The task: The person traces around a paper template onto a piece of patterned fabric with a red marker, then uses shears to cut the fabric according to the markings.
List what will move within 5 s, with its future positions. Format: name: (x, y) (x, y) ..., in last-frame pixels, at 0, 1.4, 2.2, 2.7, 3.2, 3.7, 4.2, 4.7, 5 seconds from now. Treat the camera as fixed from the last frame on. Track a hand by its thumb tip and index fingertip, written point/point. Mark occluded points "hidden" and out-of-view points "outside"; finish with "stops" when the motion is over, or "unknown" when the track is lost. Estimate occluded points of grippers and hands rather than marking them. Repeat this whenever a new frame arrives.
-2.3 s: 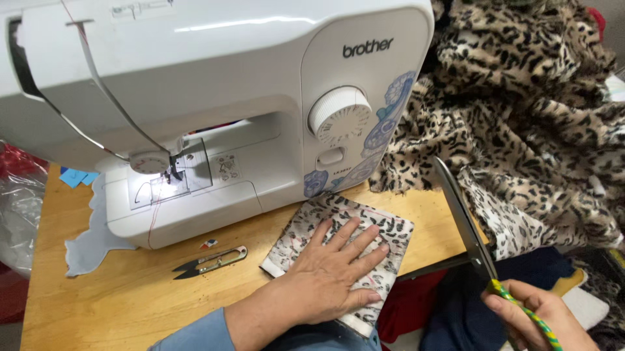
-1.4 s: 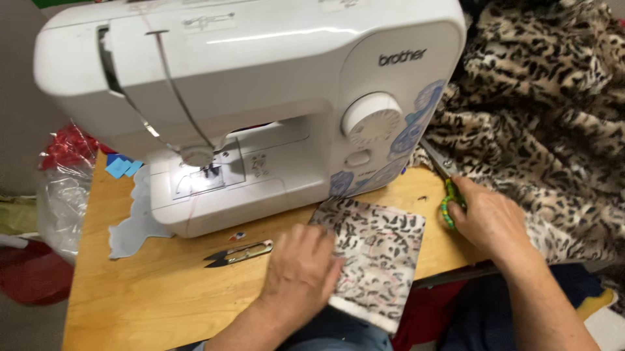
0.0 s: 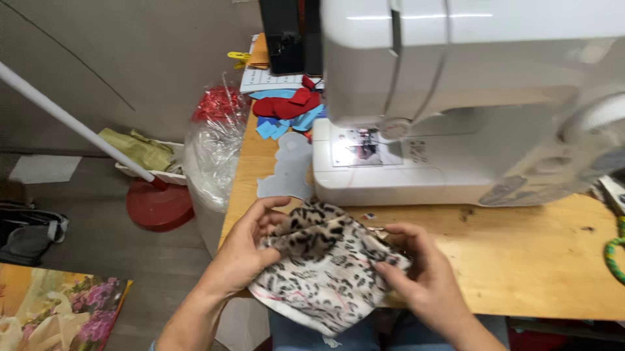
shears with green and yellow handles: (619, 222) (619, 222) (619, 222) (619, 222) (619, 222) outside outside outside outside
small folded leopard-print fabric piece: (327, 268) (299, 263) (303, 262) (299, 261) (303, 239) stops
animal-shaped paper template: (291, 171) (291, 171) (295, 167) (243, 112) (401, 266) (484, 268) (510, 269) (515, 264) (481, 259)
left hand: (287, 253)/(291, 203) (291, 164)/(268, 154) (292, 176)/(280, 159) (225, 121)/(221, 123) (383, 267)/(385, 242) (490, 263)/(494, 240) (509, 284)/(518, 267) (534, 297)/(540, 279) outside
right hand: (379, 267)/(386, 232) (347, 281)/(350, 271) (351, 282)/(357, 272) (353, 281)/(361, 273) (459, 311)/(461, 302) outside outside outside outside

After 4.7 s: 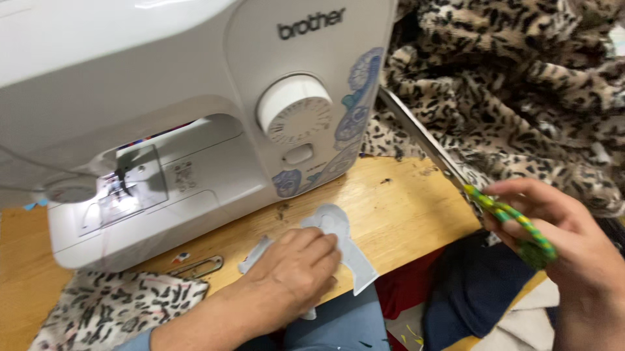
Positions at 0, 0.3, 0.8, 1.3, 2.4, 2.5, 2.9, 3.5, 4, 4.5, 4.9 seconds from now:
shears with green and yellow handles: (470, 190) (561, 222) (612, 242) (498, 188) (390, 141) stops
animal-shaped paper template: (332, 239) (347, 265) stops
large leopard-print furry fabric: (508, 98) (508, 98) (513, 105) (551, 105) (550, 141) (556, 138) (522, 99) (512, 80) (544, 92) (534, 95) (539, 98)
left hand: (335, 276)/(334, 258) (457, 216)/(447, 214) (459, 155)/(463, 151) (517, 284)/(525, 282) (441, 287)/(436, 283) (447, 290)/(437, 286) (458, 205)/(446, 200) (439, 191)/(427, 182) (454, 208)/(444, 213) (423, 185)/(424, 181) (425, 182)/(427, 177)
right hand: (503, 225)/(489, 192) (605, 274)/(586, 226) outside (551, 218)/(517, 188) (386, 157)/(387, 127) (412, 160)/(408, 134) (474, 130)/(484, 117) (479, 106)/(484, 109) (512, 228)/(502, 221) (494, 187)/(496, 174) (503, 191)/(499, 186)

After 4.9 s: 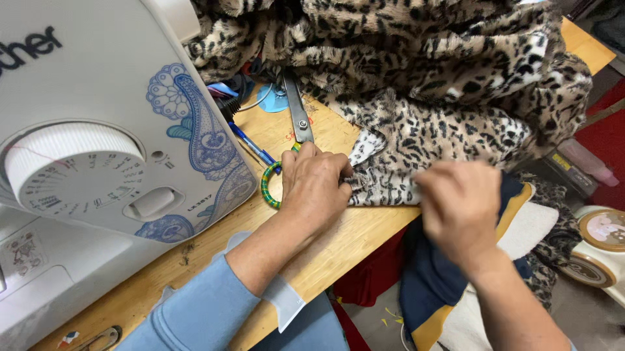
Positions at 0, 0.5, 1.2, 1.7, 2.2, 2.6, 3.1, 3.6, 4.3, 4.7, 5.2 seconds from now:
large leopard-print furry fabric: (435, 78) (426, 84) (420, 91) (424, 98) (421, 99) (414, 101) (412, 99) (410, 97) (403, 98) (409, 95) (410, 95)
left hand: (345, 186)/(347, 180) (337, 167)/(341, 153) (363, 223)/(364, 228) (376, 197)/(367, 169) (373, 193)/(366, 175) (373, 193)/(365, 177) (359, 202)/(356, 166) (356, 224)/(359, 222) (356, 204)/(354, 203) (352, 215)/(357, 216) (342, 217)/(349, 208)
right hand: (423, 183)/(418, 178) (368, 220)/(362, 205) (438, 195)/(448, 178) (438, 200)/(439, 195) (440, 181)/(441, 171) (383, 212)/(382, 199) (383, 202)/(370, 189) (380, 208)/(373, 198) (391, 191)/(388, 178) (424, 204)/(424, 197) (423, 201)/(440, 187)

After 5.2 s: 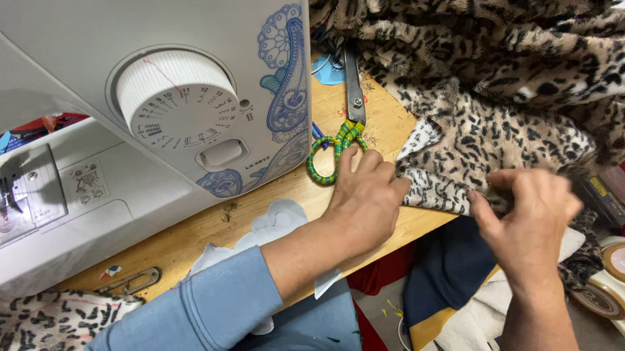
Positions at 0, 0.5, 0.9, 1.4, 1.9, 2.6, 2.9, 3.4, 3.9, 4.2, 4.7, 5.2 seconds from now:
animal-shaped paper template: (262, 237) (262, 237) (262, 237) (262, 237) (262, 237) (262, 237) (262, 237) (291, 266) (354, 264) (407, 234) (409, 217) (399, 217)
large leopard-print furry fabric: (488, 83) (468, 90) (440, 92) (438, 89) (459, 84) (464, 85) (459, 93) (471, 98) (493, 96) (496, 95) (499, 91) (496, 87)
left hand: (388, 200)/(396, 192) (396, 268)/(404, 242) (375, 309)/(361, 329) (377, 308)/(367, 324) (397, 273)/(397, 260) (399, 244)/(409, 208) (328, 323)/(317, 282) (321, 313)/(314, 282) (380, 297)/(375, 287) (444, 256)/(431, 258) (441, 234)/(433, 238) (437, 294)/(415, 220)
right hand: (474, 197)/(495, 186) (424, 199)/(402, 177) (430, 203)/(398, 177) (429, 203)/(396, 174) (426, 202)/(394, 175) (425, 196)/(412, 180) (429, 198)/(415, 181) (424, 207)/(413, 184) (433, 205)/(411, 185) (438, 202)/(415, 189) (432, 184)/(437, 189) (423, 188)/(433, 188)

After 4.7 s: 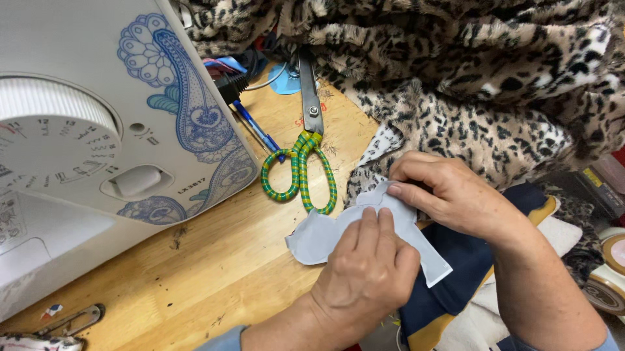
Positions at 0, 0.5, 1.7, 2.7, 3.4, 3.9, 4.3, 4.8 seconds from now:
large leopard-print furry fabric: (449, 83) (447, 79) (465, 82) (462, 85) (455, 82) (446, 82) (454, 80) (462, 80)
left hand: (398, 242)/(392, 246) (408, 305)/(378, 227) (430, 314)/(389, 207) (383, 233)/(390, 199) (393, 246)/(396, 218) (392, 239)/(391, 223) (413, 284)/(395, 214) (407, 280)/(395, 214)
right hand: (390, 187)/(398, 192) (383, 192)/(395, 191) (427, 199)/(421, 195) (423, 206)/(428, 207) (432, 209)/(397, 193) (425, 206)/(396, 192) (427, 206)/(399, 193) (412, 184)/(419, 186)

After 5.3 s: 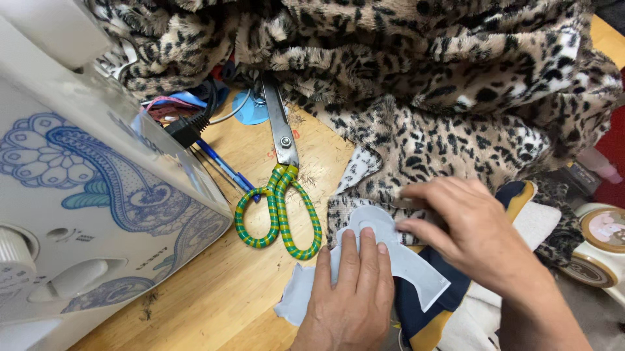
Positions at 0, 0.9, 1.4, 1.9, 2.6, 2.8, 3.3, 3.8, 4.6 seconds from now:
animal-shaped paper template: (366, 259) (363, 259) (366, 258) (368, 259) (345, 258) (286, 285) (264, 317) stops
large leopard-print furry fabric: (435, 102) (429, 101) (432, 105) (435, 105) (433, 107) (437, 110) (445, 113) (438, 105) (431, 99)
left hand: (382, 280)/(383, 248) (380, 279)/(382, 244) (378, 277)/(381, 243) (377, 275)/(379, 242) (375, 272)/(376, 242) (312, 303)/(311, 260) (371, 306)/(396, 224) (314, 233)/(335, 226) (315, 206)/(320, 182)
right hand: (399, 228)/(405, 199) (416, 206)/(420, 193) (423, 212)/(430, 204) (421, 204)/(432, 187) (406, 202)/(395, 206) (402, 203)/(393, 210) (431, 275)/(413, 262) (500, 240)/(491, 198) (469, 184)/(479, 183)

